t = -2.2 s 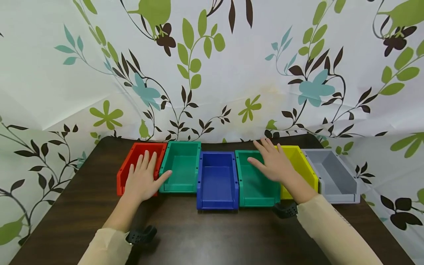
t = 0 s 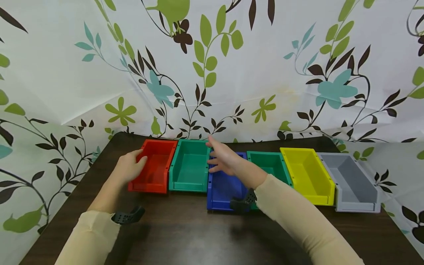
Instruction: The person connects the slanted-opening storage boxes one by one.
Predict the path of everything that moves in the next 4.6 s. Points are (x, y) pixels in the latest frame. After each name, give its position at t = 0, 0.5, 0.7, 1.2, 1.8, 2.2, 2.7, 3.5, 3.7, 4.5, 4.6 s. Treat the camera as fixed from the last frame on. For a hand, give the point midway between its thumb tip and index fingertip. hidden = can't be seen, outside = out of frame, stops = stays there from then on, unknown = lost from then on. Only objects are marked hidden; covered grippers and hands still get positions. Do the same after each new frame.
red storage box: (153, 166) (146, 166) (145, 167) (145, 167) (145, 167) (145, 167) (143, 166) (141, 165) (142, 166) stops
green storage box: (190, 166) (183, 165) (182, 165) (184, 164) (185, 159) (184, 160) (180, 159) (176, 158) (176, 157) (182, 162) (183, 162)
left hand: (139, 154) (124, 157) (124, 157) (124, 158) (124, 158) (124, 159) (144, 151) (136, 148) unknown
right hand: (204, 140) (196, 153) (195, 156) (198, 157) (201, 153) (200, 152) (195, 153) (191, 147) (186, 144) (181, 151) (189, 151)

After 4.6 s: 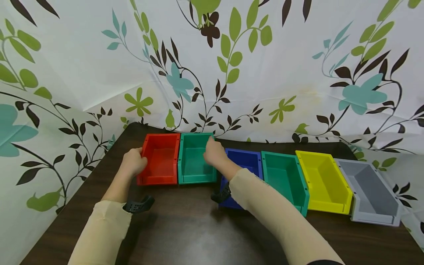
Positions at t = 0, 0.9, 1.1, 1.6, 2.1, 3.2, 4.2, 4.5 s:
right hand: (204, 147) (212, 146) (212, 144) (205, 139) (190, 135) (173, 147) (174, 155) unknown

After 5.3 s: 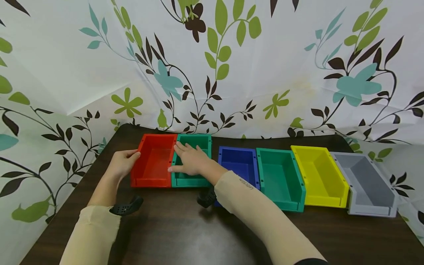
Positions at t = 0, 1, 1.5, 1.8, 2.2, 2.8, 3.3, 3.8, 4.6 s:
blue storage box: (237, 177) (237, 177) (237, 177) (237, 177) (237, 177) (233, 178) (227, 178) (230, 166) (231, 156)
left hand: (134, 152) (163, 149) (172, 152) (172, 153) (173, 153) (173, 153) (170, 152) stops
right hand: (166, 158) (195, 167) (226, 164) (243, 163) (253, 160) (254, 159) (243, 161) (247, 148) (247, 140)

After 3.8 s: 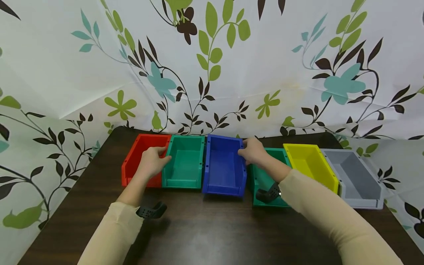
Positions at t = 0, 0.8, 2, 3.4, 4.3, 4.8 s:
blue storage box: (225, 166) (225, 155) (225, 155) (222, 153) (222, 156) (222, 158)
right hand: (240, 147) (240, 140) (239, 138) (205, 144) (199, 159) unknown

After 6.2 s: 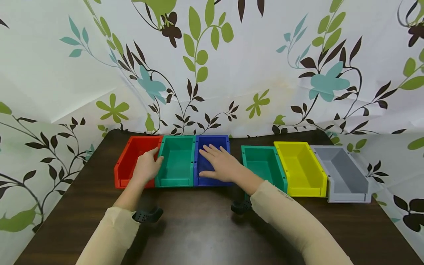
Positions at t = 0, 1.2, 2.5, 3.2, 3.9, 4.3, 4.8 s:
green storage box: (176, 161) (176, 161) (167, 161) (167, 161) (171, 162) stops
blue storage box: (213, 160) (213, 160) (204, 163) (204, 163) (208, 163) stops
green storage box: (264, 174) (264, 174) (247, 171) (246, 160) (250, 155) stops
left hand: (155, 152) (190, 155) (182, 160) (182, 160) (186, 161) stops
right hand: (196, 164) (249, 155) (261, 158) (263, 151) (268, 146) stops

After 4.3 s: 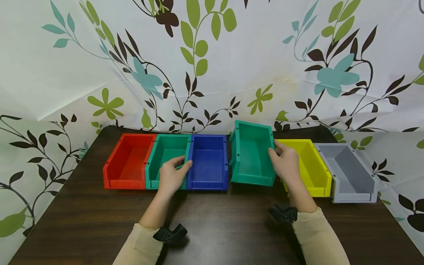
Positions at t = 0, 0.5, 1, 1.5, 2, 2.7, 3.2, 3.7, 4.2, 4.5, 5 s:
green storage box: (253, 153) (254, 156) (253, 155) (254, 155) (254, 156) (252, 160) stops
left hand: (185, 160) (188, 161) (190, 161) (190, 161) (190, 161) (190, 161) (190, 161) (190, 160) (213, 157) (228, 156) (235, 157)
right hand: (272, 144) (272, 145) (251, 148) (232, 160) (231, 162) (231, 165) (230, 167) (230, 168) (256, 157) (278, 157) (307, 158)

